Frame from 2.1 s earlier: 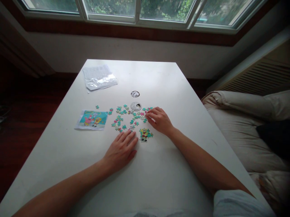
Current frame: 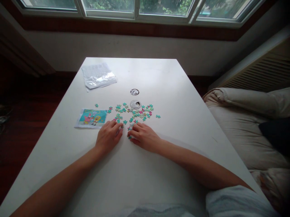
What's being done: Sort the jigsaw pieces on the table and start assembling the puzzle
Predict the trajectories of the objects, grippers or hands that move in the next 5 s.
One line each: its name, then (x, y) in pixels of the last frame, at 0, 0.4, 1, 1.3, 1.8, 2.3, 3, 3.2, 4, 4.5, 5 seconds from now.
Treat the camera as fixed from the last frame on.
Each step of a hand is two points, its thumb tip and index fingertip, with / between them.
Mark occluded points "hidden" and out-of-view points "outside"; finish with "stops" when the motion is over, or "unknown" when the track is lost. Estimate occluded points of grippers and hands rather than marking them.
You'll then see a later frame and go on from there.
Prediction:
dark multicoloured jigsaw piece: (130, 137) (128, 148) (126, 153) (128, 165) (127, 160) hidden hidden hidden hidden hidden hidden
left hand: (122, 129)/(123, 126) (121, 129)/(123, 125) (121, 128)/(123, 124) (121, 127)/(123, 124) (121, 128)/(123, 124) (135, 146)/(140, 139) (143, 157)/(147, 142) (143, 156)/(147, 142) (142, 155)/(147, 143) (144, 158)/(148, 144) (144, 158)/(148, 144)
right hand: (131, 140)/(130, 136) (131, 147)/(128, 148) (127, 153)/(128, 152) (128, 166)/(129, 161) (128, 159)/(128, 160) (148, 127)/(147, 127) (149, 131)/(148, 130) (149, 131)/(148, 130) (149, 129)/(145, 129) stops

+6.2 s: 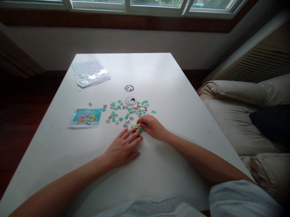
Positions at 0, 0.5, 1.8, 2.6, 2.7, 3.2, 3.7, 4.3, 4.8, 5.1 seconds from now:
left hand: (139, 153)/(143, 140) (139, 153)/(143, 139) (136, 147)/(141, 139) (135, 144)/(141, 136) (135, 144)/(141, 136) (135, 146)/(140, 135) (135, 148)/(141, 137) (134, 147)/(139, 140) stops
right hand: (142, 125)/(138, 125) (142, 126)/(138, 125) (142, 127)/(139, 126) (138, 129)/(137, 126) (139, 127)/(138, 125) (144, 122)/(143, 124) (141, 132)/(141, 133) (141, 127)/(142, 128) (140, 132)/(139, 128) (141, 132)/(140, 129)

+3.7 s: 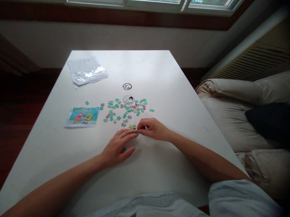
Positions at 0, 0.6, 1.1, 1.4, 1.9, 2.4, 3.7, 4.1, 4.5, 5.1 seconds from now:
left hand: (133, 147)/(139, 136) (132, 146)/(138, 139) (132, 145)/(137, 141) (131, 145)/(136, 140) (129, 142)/(134, 137) (129, 142)/(135, 136) (132, 143)/(136, 131) (135, 148)/(138, 135) (137, 153)/(139, 135) (137, 158)/(140, 138)
right hand: (139, 131)/(139, 132) (140, 126)/(140, 127) (139, 131)/(137, 127) (139, 130)/(138, 128) (139, 131)/(138, 129) (138, 130)/(136, 127) (139, 130)/(137, 130) (139, 128)/(135, 128) (130, 125)/(127, 124) (132, 123)/(128, 125)

